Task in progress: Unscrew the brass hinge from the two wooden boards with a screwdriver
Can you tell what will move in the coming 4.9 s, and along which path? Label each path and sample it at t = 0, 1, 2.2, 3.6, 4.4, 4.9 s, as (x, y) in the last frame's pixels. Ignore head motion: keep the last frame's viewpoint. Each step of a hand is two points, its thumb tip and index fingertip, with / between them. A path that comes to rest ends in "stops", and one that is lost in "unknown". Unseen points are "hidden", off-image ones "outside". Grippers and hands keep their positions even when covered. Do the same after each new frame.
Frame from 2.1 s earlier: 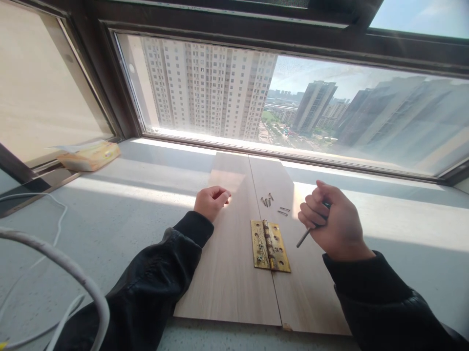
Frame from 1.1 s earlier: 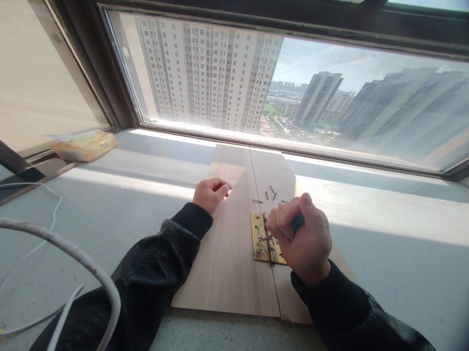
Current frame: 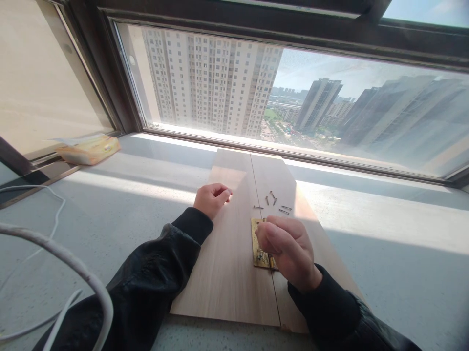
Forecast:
black-handled screwdriver: hidden (276, 236) (274, 242) (280, 242) (277, 245) (275, 247)
right hand: (266, 227)/(278, 253) (265, 240)/(266, 239) (266, 242)/(272, 249) (265, 236)/(270, 241) (269, 234)/(276, 256) (273, 227)/(272, 244)

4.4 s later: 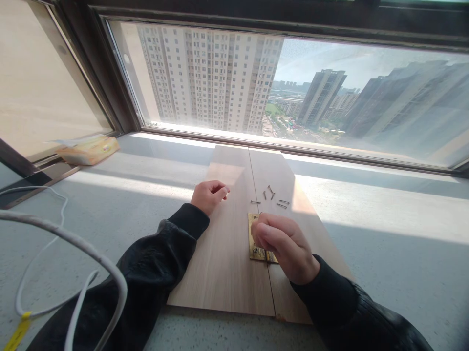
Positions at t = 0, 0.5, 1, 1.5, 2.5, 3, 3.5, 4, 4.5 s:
black-handled screwdriver: (269, 238) (267, 239) (264, 232) (263, 237) (272, 229) (274, 237) (271, 241) (271, 232) (265, 232)
left hand: (228, 189)/(229, 194) (228, 189)/(229, 194) (228, 189)/(230, 194) (262, 233)/(284, 231) (270, 246)/(245, 245) (241, 222)/(218, 231) stops
right hand: (260, 226)/(268, 248) (265, 220)/(264, 237) (262, 236)/(254, 234) (270, 243)/(260, 232) (261, 234)/(268, 232) (273, 240)/(257, 230) (276, 249)/(257, 238) (264, 235)/(254, 222) (264, 238)/(263, 228)

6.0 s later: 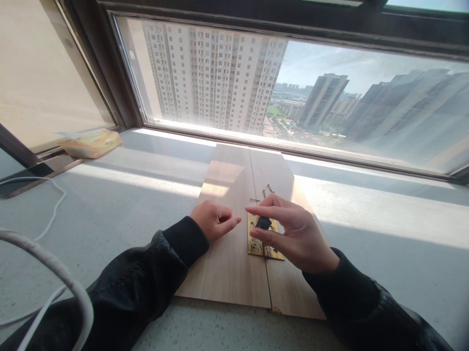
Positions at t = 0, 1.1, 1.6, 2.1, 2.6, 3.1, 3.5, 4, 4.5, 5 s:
right hand: (253, 232)/(247, 210) (259, 228)/(259, 229) (265, 209)/(252, 221) (258, 227)/(254, 219) (264, 223)/(257, 224) (254, 229)/(255, 225) (264, 216)/(254, 218) (258, 232)/(258, 222) (269, 212)/(255, 216) (269, 219)/(259, 219)

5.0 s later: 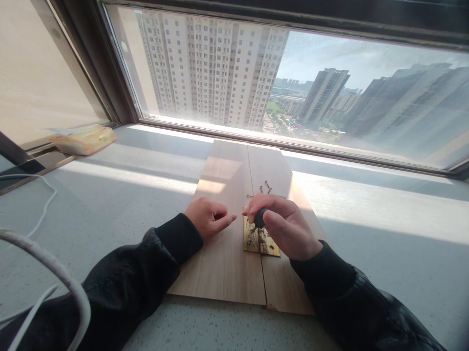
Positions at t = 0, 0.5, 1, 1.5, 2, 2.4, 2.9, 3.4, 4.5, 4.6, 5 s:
black-handled screwdriver: (260, 219) (260, 224) (264, 224) (277, 212) (287, 202) (308, 201) (266, 229) (261, 230) (267, 226) (269, 228) (265, 232)
small metal screw: (252, 233) hidden hidden hidden (265, 197) (265, 192) stops
right hand: (264, 215)/(253, 215) (263, 219)/(256, 224) (244, 221)/(265, 234) (258, 229)/(261, 235) (273, 200)/(268, 196) (296, 174)/(291, 179) (269, 197)/(267, 218) (260, 203)/(259, 205) (260, 221)/(287, 241) (258, 223)/(285, 244) (262, 234)/(278, 240)

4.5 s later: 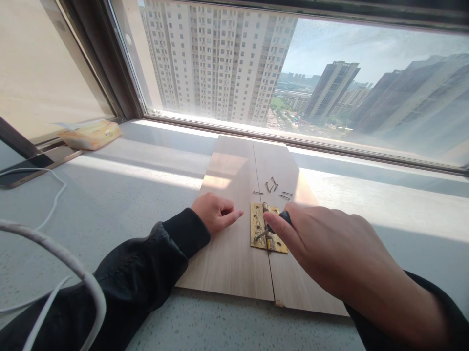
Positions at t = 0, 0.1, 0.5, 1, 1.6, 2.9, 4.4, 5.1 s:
right hand: (269, 217)/(297, 238) (268, 219)/(296, 241) (272, 230)/(288, 237) (267, 229)/(301, 243) (271, 225)/(289, 228) (266, 214)/(286, 233) (276, 229)/(283, 241) (275, 229)/(274, 241)

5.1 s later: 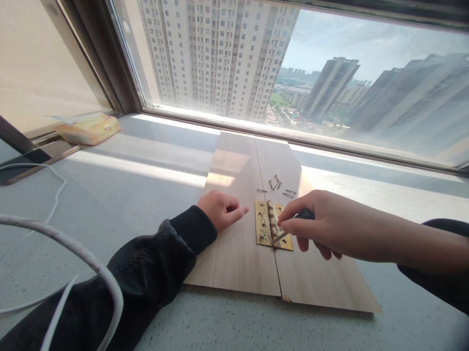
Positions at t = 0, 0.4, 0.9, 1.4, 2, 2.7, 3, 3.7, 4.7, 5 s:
black-handled screwdriver: (295, 223) (284, 219) (286, 219) (280, 220) (285, 223) (284, 223) (278, 231) (278, 229) (283, 220) (278, 228)
right hand: (285, 228)/(283, 239) (275, 214)/(283, 231) (277, 210)/(287, 228) (272, 210)/(283, 228) (273, 219)/(287, 230) (275, 213)/(292, 230) (282, 235)/(292, 243) (283, 231)/(297, 240) (270, 219)/(286, 222) (285, 229)/(292, 240)

